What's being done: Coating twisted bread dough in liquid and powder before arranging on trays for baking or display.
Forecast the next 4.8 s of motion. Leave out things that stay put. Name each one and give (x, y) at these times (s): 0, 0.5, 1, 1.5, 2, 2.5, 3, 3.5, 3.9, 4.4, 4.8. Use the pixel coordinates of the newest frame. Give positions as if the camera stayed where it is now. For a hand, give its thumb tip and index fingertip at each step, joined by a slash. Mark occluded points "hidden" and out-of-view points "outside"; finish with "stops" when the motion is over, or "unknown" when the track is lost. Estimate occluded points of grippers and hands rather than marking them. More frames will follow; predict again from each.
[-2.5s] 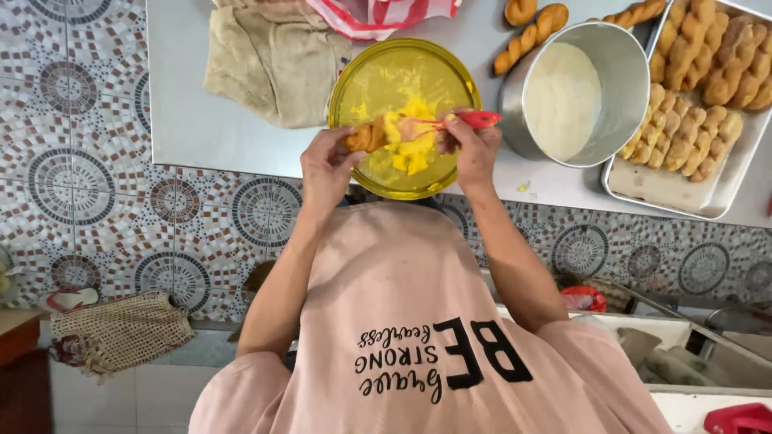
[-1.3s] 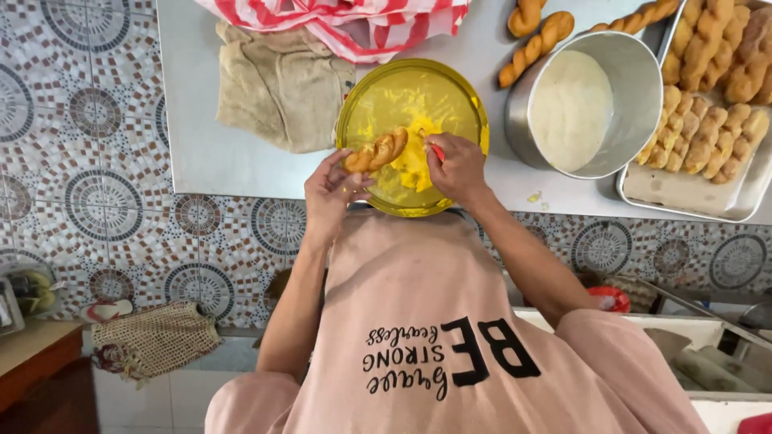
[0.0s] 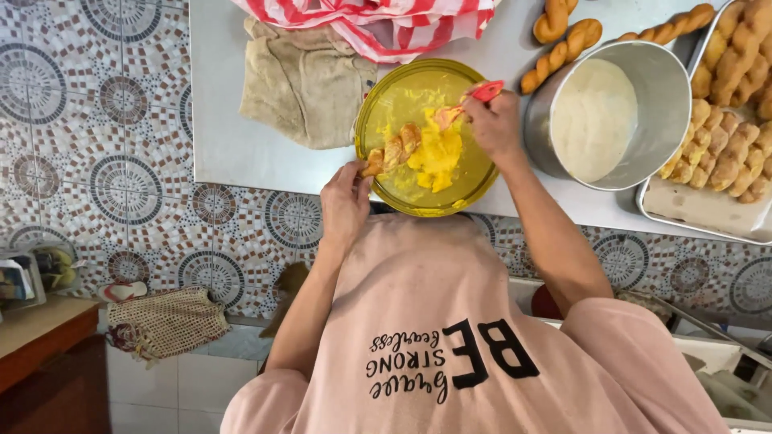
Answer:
red-handled pastry brush: (468, 102) (599, 169) (694, 276) (470, 140) (481, 138) (483, 130) (458, 122) (448, 124) (469, 128) (730, 264) (695, 273)
golden twisted bread: (391, 151) (468, 134) (620, 117) stops
golden twisted bread: (561, 54) (561, 54) (546, 56) (393, 134) (411, 161) (405, 152) (400, 153) (389, 156) (380, 150) (585, 131) (593, 123)
left hand: (367, 178)/(366, 164) (451, 145)/(463, 134) (508, 99)/(512, 75) (374, 164)/(380, 143) (387, 181)/(384, 161) (370, 163)/(365, 151) (385, 179)/(378, 161) (361, 170)/(361, 179) (357, 169)/(350, 179) (541, 108)/(547, 83) (534, 38)/(529, 15)
right hand: (465, 100)/(465, 103) (599, 161)/(605, 163) (703, 276)/(695, 275) (466, 139)/(465, 140) (470, 135)/(472, 136) (478, 126)/(478, 129) (455, 116)/(454, 123) (438, 121)/(435, 126) (463, 125)/(461, 122) (735, 261)/(726, 264) (690, 266)/(693, 263)

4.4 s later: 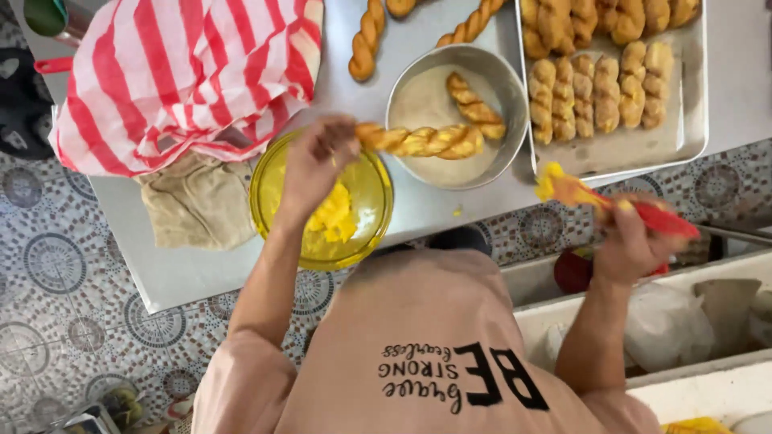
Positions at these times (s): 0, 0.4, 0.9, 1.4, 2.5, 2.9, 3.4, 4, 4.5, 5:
red-handled pastry brush: (618, 207) (580, 231) (368, 164) (306, 217) (332, 215) (350, 184) (346, 205) (678, 180) (717, 153) (701, 186)
golden twisted bread: (420, 141) (453, 121) stops
golden twisted bread: (367, 39) (356, 59) (276, 238) (281, 234) (304, 220) (303, 218) (305, 216) (495, 124) (495, 124) (470, 156)
left hand: (359, 145)/(353, 123) (355, 77)/(337, 63) (280, 254)/(259, 240) (291, 247)/(253, 224) (302, 241)/(288, 226) (298, 230)/(291, 231) (291, 227)/(288, 235) (389, 131)/(385, 97) (398, 154)/(380, 122) (420, 162)/(425, 152)
right hand: (621, 203)/(615, 208) (573, 227)/(574, 222) (359, 163)/(364, 165) (300, 220)/(296, 216) (318, 220)/(317, 218) (347, 186)/(342, 184) (342, 205)/(337, 202) (681, 176)/(680, 177) (720, 149)/(716, 149) (706, 182)/(703, 184)

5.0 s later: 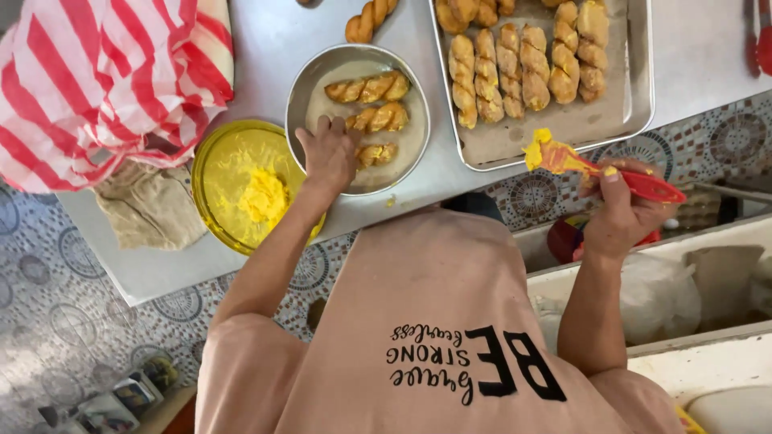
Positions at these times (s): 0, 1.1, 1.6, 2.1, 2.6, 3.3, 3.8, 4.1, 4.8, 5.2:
red-handled pastry brush: (606, 174) (603, 175) (599, 190) (721, 157) outside (739, 136) (678, 155) (703, 147) outside (768, 135)
golden twisted bread: (368, 88) (368, 88) (368, 88) (368, 88) (368, 88) (368, 88) (368, 88) (368, 88) (368, 88) (371, 111)
golden twisted bread: (373, 118) (373, 118) (373, 118) (373, 118) (373, 118) (375, 149) (370, 122) (369, 137) (476, 74) (482, 77)
golden twisted bread: (363, 156) (365, 137) (367, 139) (461, 82) (628, 22) (587, 44) stops
left hand: (345, 153)/(353, 141) (352, 138)/(347, 143) (361, 140)/(353, 139) (445, 107)/(428, 94) (616, 46)/(594, 51) (366, 146)/(363, 137) (352, 133)/(360, 119) (364, 148)/(358, 142) (454, 79)/(439, 84) (361, 120)/(363, 106)
right hand: (609, 170)/(609, 171) (605, 172)/(606, 171) (602, 188)/(603, 186) (730, 156)/(726, 155) outside (750, 134)/(750, 135) (688, 154)/(688, 151) (711, 143)/(713, 143) outside outside

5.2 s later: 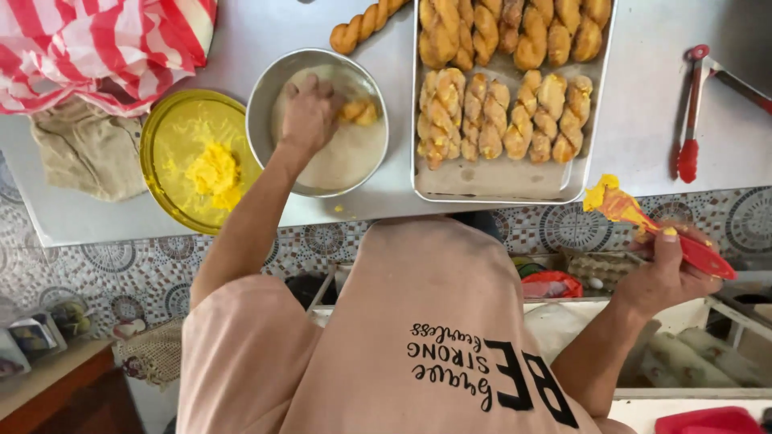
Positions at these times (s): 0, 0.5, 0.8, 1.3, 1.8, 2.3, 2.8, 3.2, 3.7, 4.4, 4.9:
red-handled pastry brush: (659, 233) (604, 238) (618, 237) (699, 221) (722, 196) (669, 268) (222, 190) (227, 164) (154, 145) (189, 160) (129, 168)
golden twisted bread: (345, 111) (342, 112) (336, 92) (314, 91) (440, 93) (430, 105) stops
long golden twisted bread: (367, 22) (367, 22) (367, 22) (367, 22) (367, 22) (380, 3) (251, 86) (139, 158) (178, 156) (188, 159) (196, 163)
left hand: (333, 116)/(339, 103) (324, 107)/(330, 102) (316, 99)/(323, 93) (302, 106)/(298, 89) (451, 115)/(445, 115) (355, 5)/(353, 2) unknown
right hand: (667, 233)/(667, 230) (611, 243)/(614, 243) (625, 238)/(626, 239) (705, 222)/(704, 219) (731, 197)/(728, 199) (674, 270)/(672, 267) (220, 192)/(217, 186) (220, 162)/(222, 160) (147, 151)/(147, 149) (180, 159)/(189, 169) (126, 164)/(133, 172)

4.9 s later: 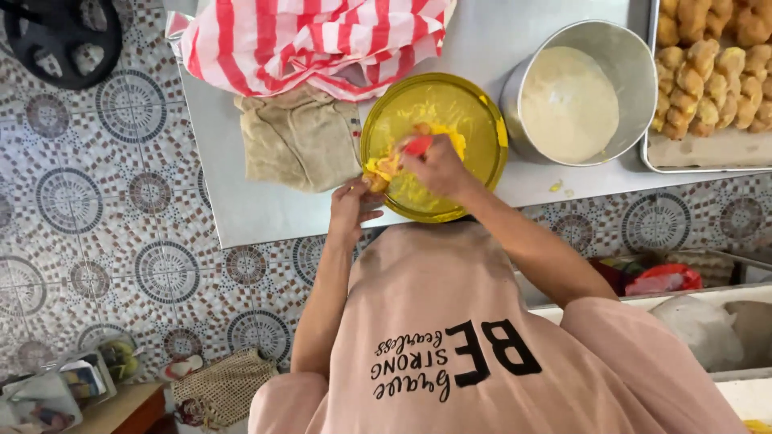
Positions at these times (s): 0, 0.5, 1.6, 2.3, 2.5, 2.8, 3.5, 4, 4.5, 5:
red-handled pastry brush: (405, 151) (447, 134) (702, 231) (459, 154) (459, 160) (458, 155) (435, 194) (450, 186) (691, 222) (747, 299)
long golden twisted bread: (391, 162) (392, 164) (577, 105) stops
golden twisted bread: hidden hidden outside (414, 169) (412, 172) (410, 174) (413, 180) (409, 183) (529, 165) (567, 124)
left hand: (368, 180)/(373, 181) (367, 193)/(374, 201) outside (397, 195)/(390, 174) (394, 197)/(385, 176) (393, 192)/(378, 181) (388, 196)/(393, 203) (386, 205)/(393, 212) (511, 167)/(508, 163) outside
right hand: (404, 146)/(408, 156) (438, 138)/(436, 137) (694, 225)/(689, 222) (461, 150)/(461, 150) (452, 155)/(448, 155) (454, 148)/(453, 147) (432, 184)/(429, 183) (441, 189)/(439, 191) (679, 214)/(682, 214) (752, 302)/(747, 301)

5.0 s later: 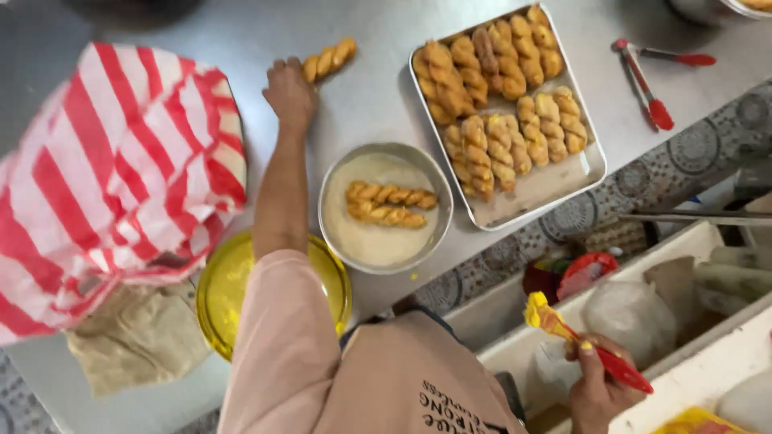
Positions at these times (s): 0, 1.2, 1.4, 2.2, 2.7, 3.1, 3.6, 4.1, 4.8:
red-handled pastry brush: (586, 344) (280, 327) (294, 319) (286, 305) (288, 310) (365, 305) (612, 252) (640, 241) (628, 255)
golden twisted bread: (323, 63) (253, 350) (255, 346) (261, 335) (267, 327) (256, 339) (384, 236) (368, 236) (375, 236)
left hand: (305, 86)/(300, 71) (248, 368)/(206, 353) (248, 367)/(209, 353) (250, 354)/(251, 350) (253, 345)/(262, 354) (250, 353)/(252, 361) (366, 230)/(371, 224) (374, 216)/(377, 213) (355, 244)/(358, 235)
right hand: (590, 346)/(587, 345) (272, 331)/(274, 335) (282, 324)/(272, 328) (280, 314)/(278, 311) (282, 309)/(279, 312) (360, 305)/(357, 303) (607, 247)/(606, 247) (637, 240)/(636, 237) (623, 253)/(622, 250)

